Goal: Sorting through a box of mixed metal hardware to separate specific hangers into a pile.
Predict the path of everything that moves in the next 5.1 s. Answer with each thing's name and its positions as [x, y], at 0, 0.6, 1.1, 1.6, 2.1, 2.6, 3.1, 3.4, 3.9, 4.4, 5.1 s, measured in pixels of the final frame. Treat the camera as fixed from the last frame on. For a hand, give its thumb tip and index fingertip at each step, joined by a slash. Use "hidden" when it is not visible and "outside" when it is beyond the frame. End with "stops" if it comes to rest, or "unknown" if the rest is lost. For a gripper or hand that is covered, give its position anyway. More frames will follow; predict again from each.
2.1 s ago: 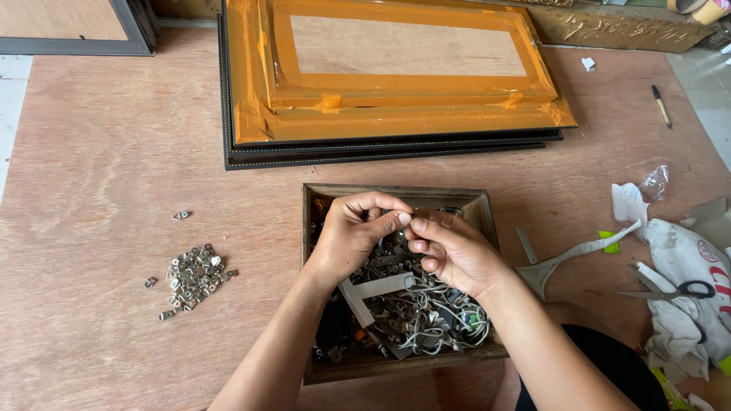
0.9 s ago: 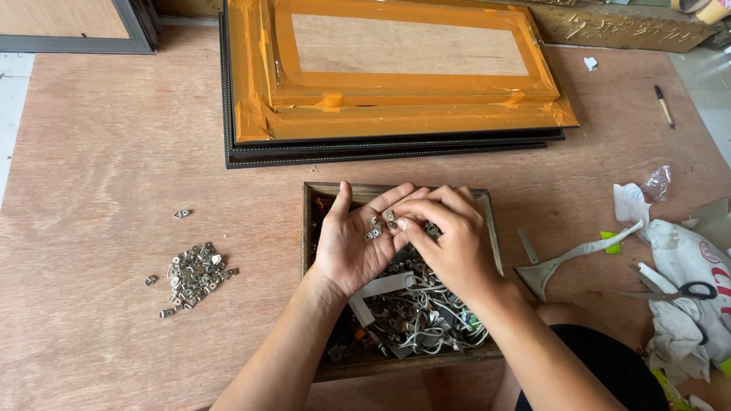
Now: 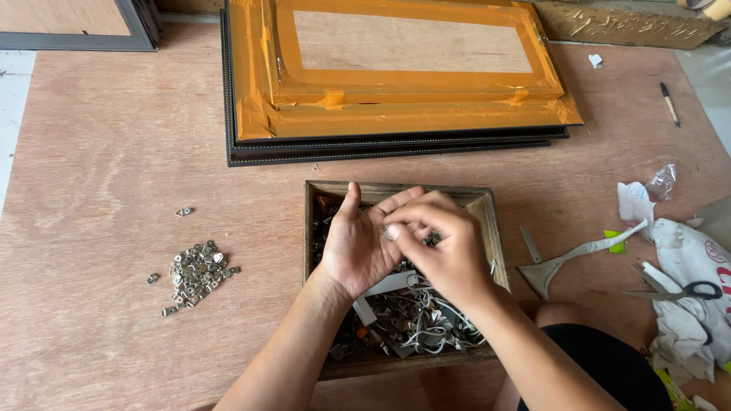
handful of small metal hangers: [386, 232] [388, 231] [385, 228] [385, 227] [407, 204] [396, 192] [396, 195] [397, 198] [393, 200] [393, 210] [393, 225]
left hand: [346, 183]/[417, 190] [341, 186]/[411, 192] [353, 175]/[408, 187] [365, 180]/[407, 188] [404, 213]/[404, 197] [396, 204]/[392, 193] [396, 208]/[391, 197] [396, 209]/[392, 200] [392, 208]/[390, 201] [405, 230]/[402, 217] [407, 236]/[405, 226]
right hand: [392, 229]/[388, 225] [405, 223]/[400, 220] [400, 229]/[396, 217] [406, 221]/[403, 215] [417, 205]/[405, 205] [425, 221]/[415, 213] [408, 243]/[398, 234] [407, 226]/[398, 219] [407, 225]/[405, 221] [428, 216]/[422, 218] [417, 226]/[416, 230]

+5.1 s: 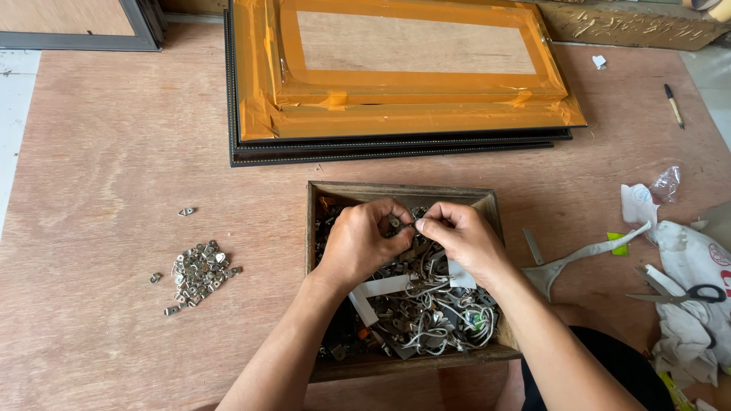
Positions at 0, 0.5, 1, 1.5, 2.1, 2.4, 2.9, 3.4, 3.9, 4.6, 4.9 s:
small metal hanger: [415, 224] [415, 230] [411, 240] [411, 230] [411, 221] [413, 228] [411, 222] [416, 220] [418, 232] stops
right hand: [419, 226]/[418, 229] [416, 230]/[417, 233] [412, 240]/[417, 245] [414, 225]/[403, 222] [421, 218]/[414, 220] [421, 230]/[415, 235] [418, 219]/[409, 216] [423, 213]/[417, 217] [421, 225]/[414, 229] [426, 224]/[418, 227] [423, 233]/[420, 234]

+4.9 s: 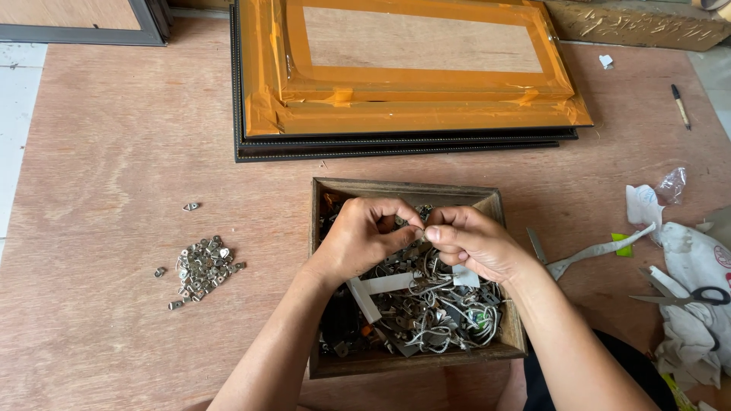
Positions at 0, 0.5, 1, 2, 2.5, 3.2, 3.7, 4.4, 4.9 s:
handful of small metal hangers: [400, 220] hidden hidden [378, 221] [392, 225] [415, 203] [414, 199] [406, 196] [403, 203]
left hand: [416, 236]/[420, 227] [411, 223]/[414, 217] [412, 228]/[412, 222] [368, 182]/[401, 196] [380, 181]/[407, 205] [418, 216]/[412, 203] [414, 207]/[411, 199] [404, 205]/[400, 196] [402, 209]/[399, 202]
right hand: [429, 232]/[426, 233] [415, 225]/[417, 203] [422, 221]/[427, 222] [464, 191]/[460, 213] [401, 229]/[401, 217] [421, 193]/[415, 208] [417, 194]/[413, 207] [421, 231]/[421, 224] [415, 242]/[416, 242]

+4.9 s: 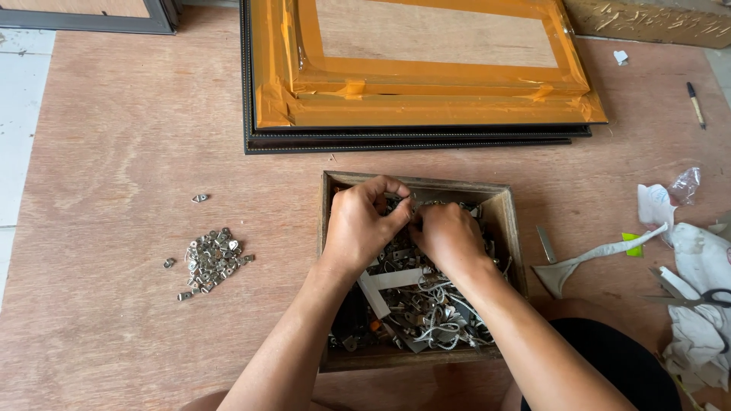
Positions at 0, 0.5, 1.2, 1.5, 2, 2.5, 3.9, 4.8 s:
handful of small metal hangers: [410, 199] [392, 208] [401, 216] hidden hidden hidden hidden hidden
left hand: [409, 205]/[406, 198] [410, 211]/[409, 201] [418, 225]/[420, 215] [420, 219]/[418, 211] [421, 214]/[423, 205] [426, 213]/[426, 205] [389, 185]/[398, 196] [419, 227]/[420, 221]
right hand: [420, 238]/[420, 238] [421, 216]/[419, 216] [433, 214]/[429, 215] [430, 209]/[424, 203] [431, 211]/[429, 197] [428, 211]/[420, 207] [444, 185]/[435, 194] [435, 220]/[427, 216]

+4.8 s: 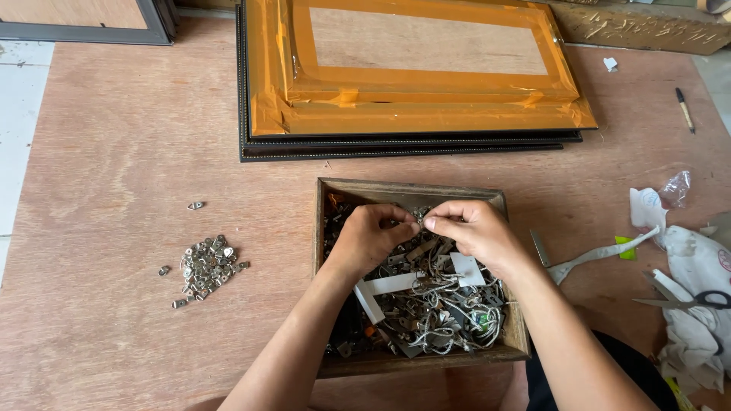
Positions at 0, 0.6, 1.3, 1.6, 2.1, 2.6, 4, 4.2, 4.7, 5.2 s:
small metal hanger: [419, 223] [419, 221] [421, 208] [424, 201] [411, 191] hidden hidden hidden hidden hidden
white rectangular card: [467, 269] [467, 269] [467, 269] [467, 269] [467, 269] [467, 269] [486, 330] [474, 330] stops
left hand: [414, 231]/[415, 225] [406, 229]/[409, 229] [418, 208]/[421, 199] [422, 211]/[424, 194] [409, 201]/[407, 189] [401, 216]/[406, 206] [402, 226]/[408, 218] stops
right hand: [430, 224]/[422, 220] [431, 217]/[423, 219] [427, 205]/[416, 204] [427, 204]/[416, 203] [421, 228]/[417, 221] [433, 224]/[427, 218] [496, 292]/[483, 296] [474, 243]/[463, 245] [488, 279]/[470, 283] [457, 228]/[440, 218]

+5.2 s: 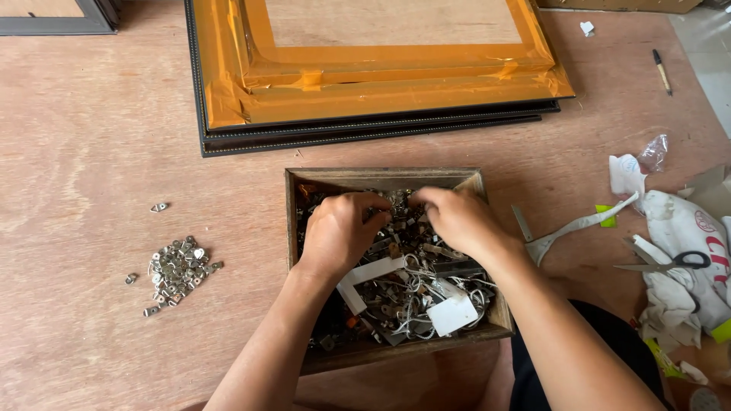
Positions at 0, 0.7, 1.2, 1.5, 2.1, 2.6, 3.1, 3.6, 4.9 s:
left hand: [379, 216]/[388, 206] [380, 218]/[389, 210] [379, 217]/[388, 208] [379, 218]/[387, 209] [380, 217]/[388, 207] [376, 215]/[386, 205] [378, 217]/[385, 206] [377, 216]/[386, 207] [396, 205]/[394, 198]
right hand: [434, 210]/[417, 201] [449, 230]/[431, 233] [448, 225]/[436, 222] [419, 226]/[413, 221] [425, 215]/[408, 209] [416, 217]/[417, 214] [428, 203]/[421, 210] [412, 212]/[401, 215] [400, 209]/[396, 198]

